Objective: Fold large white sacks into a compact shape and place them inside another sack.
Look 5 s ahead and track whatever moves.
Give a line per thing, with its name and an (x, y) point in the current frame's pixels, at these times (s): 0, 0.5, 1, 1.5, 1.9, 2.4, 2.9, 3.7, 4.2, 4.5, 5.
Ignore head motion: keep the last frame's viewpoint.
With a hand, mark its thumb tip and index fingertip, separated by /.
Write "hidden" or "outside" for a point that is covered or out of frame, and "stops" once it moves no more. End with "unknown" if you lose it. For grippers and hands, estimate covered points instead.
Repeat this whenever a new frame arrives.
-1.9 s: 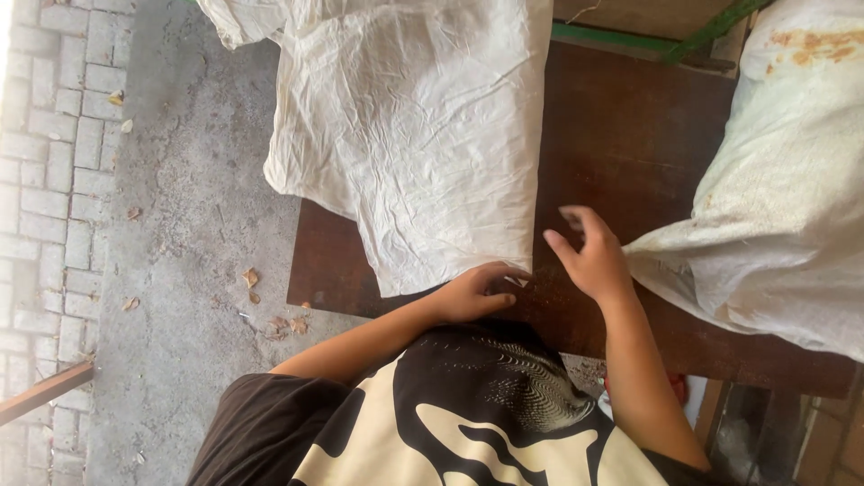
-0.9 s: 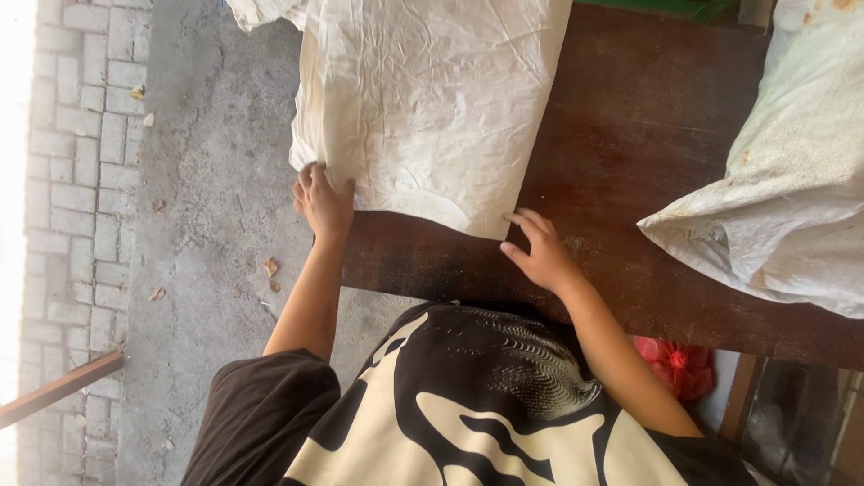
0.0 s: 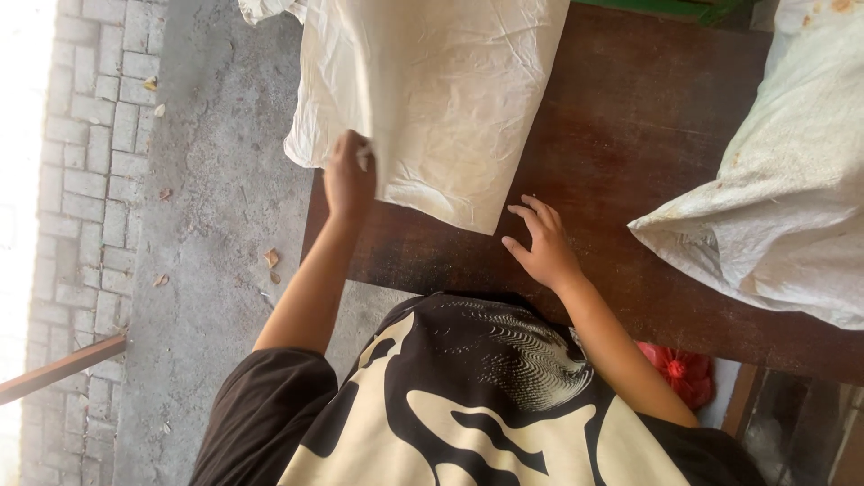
white woven sack with gear logo: (452, 101) (579, 125) (591, 142) (600, 162) (591, 149) (586, 156) (591, 165) hidden hidden (727, 170) hidden
white woven sack with gear logo: hidden (402, 97) (402, 97) (429, 107) (424, 111) (426, 120) (486, 114) (546, 152) (533, 152) (486, 149) (494, 165)
left hand: (366, 150)/(365, 150) (555, 224)/(569, 204) (330, 143)/(305, 113) (344, 155)/(312, 126) (341, 176)/(328, 165) (335, 177)/(332, 176) (501, 192)/(492, 188) (361, 150)/(333, 113) (339, 170)/(326, 160) (287, 207)/(278, 198) (295, 212)/(277, 206)
right hand: (502, 241)/(511, 208) (598, 178)/(612, 155) (746, 214)/(777, 209) (799, 237)/(827, 229) (689, 236)/(706, 227) (652, 210)/(662, 197) (767, 240)/(823, 220) (765, 256)/(785, 243) (665, 257)/(738, 220) (635, 245)/(679, 206) (674, 253)/(690, 228)

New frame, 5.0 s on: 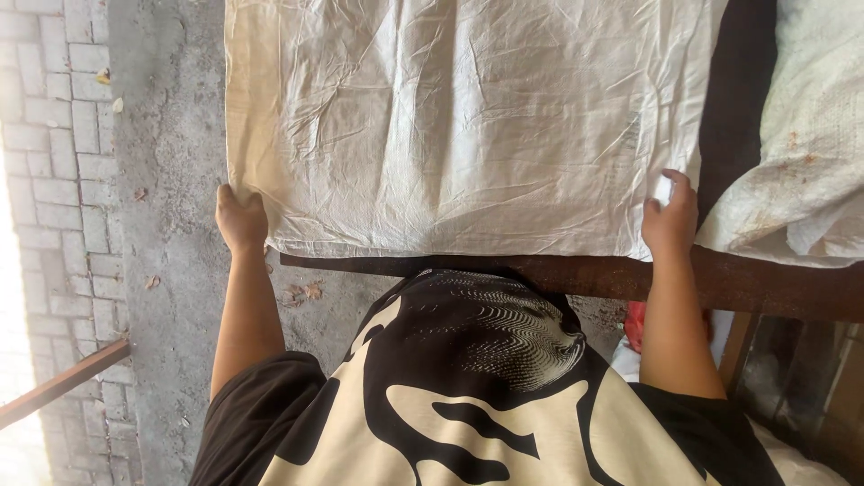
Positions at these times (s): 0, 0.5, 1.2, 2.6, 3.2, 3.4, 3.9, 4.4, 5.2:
white woven sack with gear logo: (459, 121) (467, 124) (489, 109) (474, 66) (470, 67) (483, 71) (497, 71) (520, 76) (537, 78)
left hand: (257, 193)/(238, 189) (284, 198)/(286, 187) (354, 195)/(336, 160) (367, 190)/(344, 175) (363, 190)/(343, 174) (354, 185)/(346, 172) (352, 168)/(332, 135) (374, 178)/(377, 138) (393, 192)/(400, 163)
right hand: (653, 198)/(669, 170) (650, 201)/(666, 172) (518, 162)/(519, 141) outside (340, 69)/(315, 6) (341, 75)/(324, 12) (397, 125)/(371, 99) (400, 105)/(389, 99) (406, 64)/(393, 20)

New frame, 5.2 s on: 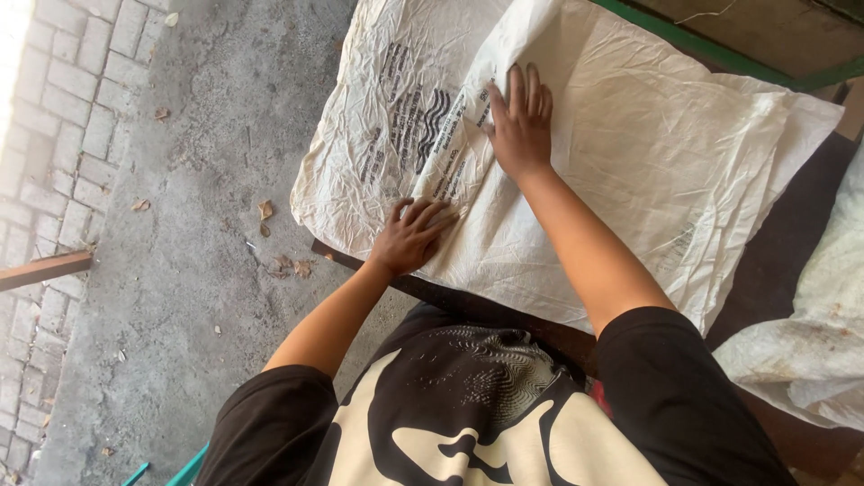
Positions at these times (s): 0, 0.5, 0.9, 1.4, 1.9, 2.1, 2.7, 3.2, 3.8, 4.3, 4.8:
white woven sack with gear logo: (614, 169) (624, 156) (573, 159) (613, 160) (612, 173) (610, 182) (630, 198) (633, 194) (643, 184) (642, 189) (634, 198)
left hand: (444, 238)/(458, 212) (444, 233)/(459, 206) (441, 232)/(456, 207) (446, 229)/(450, 206) (438, 234)/(429, 179) (434, 225)/(414, 164) (492, 259)/(504, 226) (489, 268)/(507, 237) (490, 270)/(506, 237) (493, 266)/(500, 234) (495, 263)/(495, 232)
right hand: (489, 114)/(494, 73) (492, 95)/(519, 14) (509, 67)/outside (484, 181)/(490, 150) (471, 208)/(483, 161) (477, 196)/(487, 155) (524, 185)/(553, 138) (515, 177)/(543, 127) (519, 139)/(535, 67) (527, 130)/(548, 57) (516, 235)/(541, 194)

